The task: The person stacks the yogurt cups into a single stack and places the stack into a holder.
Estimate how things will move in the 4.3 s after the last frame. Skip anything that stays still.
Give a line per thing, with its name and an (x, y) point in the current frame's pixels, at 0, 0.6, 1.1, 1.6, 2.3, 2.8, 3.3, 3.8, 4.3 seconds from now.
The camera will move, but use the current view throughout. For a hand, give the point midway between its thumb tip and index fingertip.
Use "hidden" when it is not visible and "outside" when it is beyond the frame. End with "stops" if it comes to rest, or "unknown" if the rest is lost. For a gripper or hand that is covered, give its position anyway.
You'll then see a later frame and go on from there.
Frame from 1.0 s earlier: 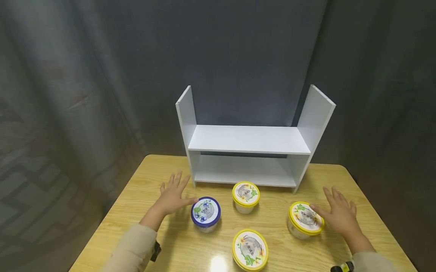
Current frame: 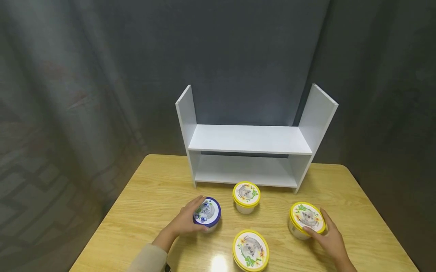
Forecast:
blue-lidded yogurt cup: (206, 214) (208, 213) (207, 213) (206, 212) (211, 208) (221, 199) (236, 192) (249, 187) (269, 183)
left hand: (208, 215) (208, 216) (205, 214) (204, 213) (209, 208) (219, 199) (235, 192) (246, 186) (268, 181)

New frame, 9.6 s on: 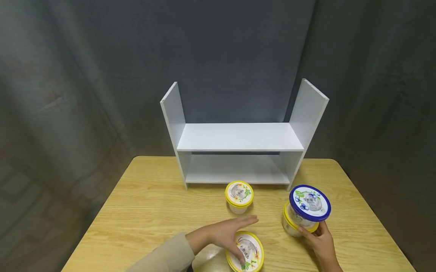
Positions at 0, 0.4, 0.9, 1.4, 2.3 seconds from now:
yellow-lidded yogurt cup: (246, 253) (246, 253) (246, 253) (247, 253) (253, 237)
left hand: (256, 243) (252, 254) (249, 257) (250, 255) (255, 235)

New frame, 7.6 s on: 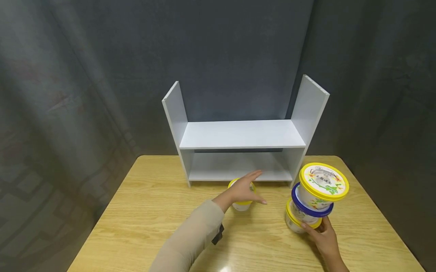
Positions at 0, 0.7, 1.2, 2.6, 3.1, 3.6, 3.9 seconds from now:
yellow-lidded yogurt cup: (242, 196) (242, 196) (244, 194) (245, 188) (248, 176) (256, 164) (267, 156)
left hand: (269, 188) (249, 192) (244, 193) (243, 187) (247, 174) (256, 161) (266, 153)

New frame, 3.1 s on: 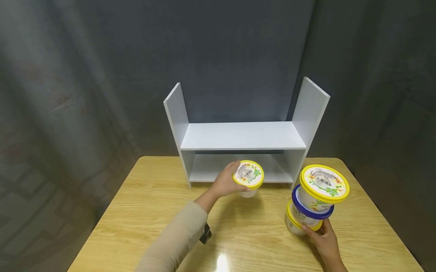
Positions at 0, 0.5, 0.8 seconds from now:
yellow-lidded yogurt cup: (248, 178) (256, 165) (266, 158)
left hand: (248, 176) (256, 162) (266, 154)

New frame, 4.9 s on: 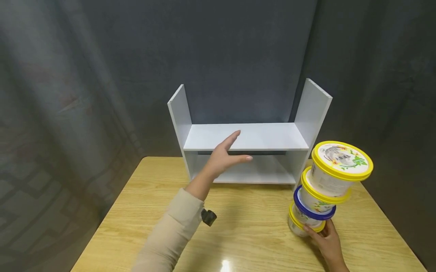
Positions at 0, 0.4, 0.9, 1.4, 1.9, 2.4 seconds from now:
left hand: (249, 143) (218, 142) (184, 138) (180, 132) (178, 129) (178, 129)

